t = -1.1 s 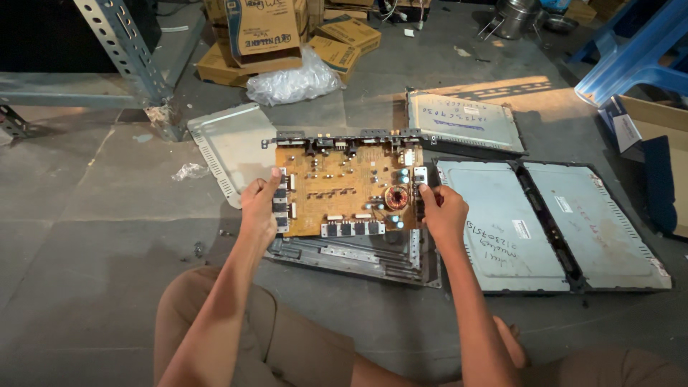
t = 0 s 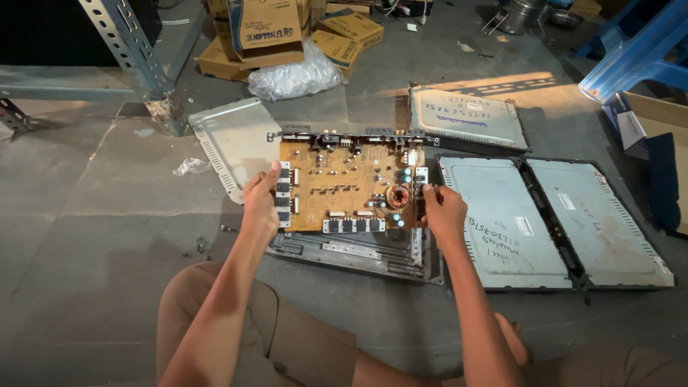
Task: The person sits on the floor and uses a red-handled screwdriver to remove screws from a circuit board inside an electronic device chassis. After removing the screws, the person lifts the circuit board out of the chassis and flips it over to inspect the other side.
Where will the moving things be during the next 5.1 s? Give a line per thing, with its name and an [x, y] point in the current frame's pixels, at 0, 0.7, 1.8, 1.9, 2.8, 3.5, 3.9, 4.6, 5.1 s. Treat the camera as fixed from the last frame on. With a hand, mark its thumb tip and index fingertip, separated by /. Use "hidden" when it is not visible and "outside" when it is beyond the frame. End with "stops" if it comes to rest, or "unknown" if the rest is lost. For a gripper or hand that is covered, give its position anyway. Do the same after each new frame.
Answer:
left hand: [274, 163]/[263, 189] [282, 181]/[269, 188] [292, 189]/[278, 179] stops

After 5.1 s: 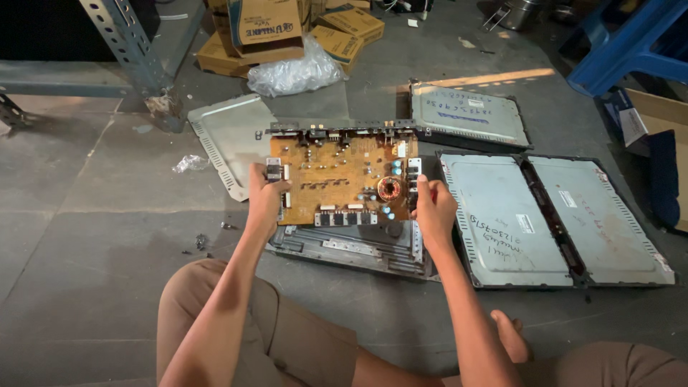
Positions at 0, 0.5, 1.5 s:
left hand: [286, 184]/[273, 172] [285, 181]/[273, 170] [290, 168]/[279, 166]

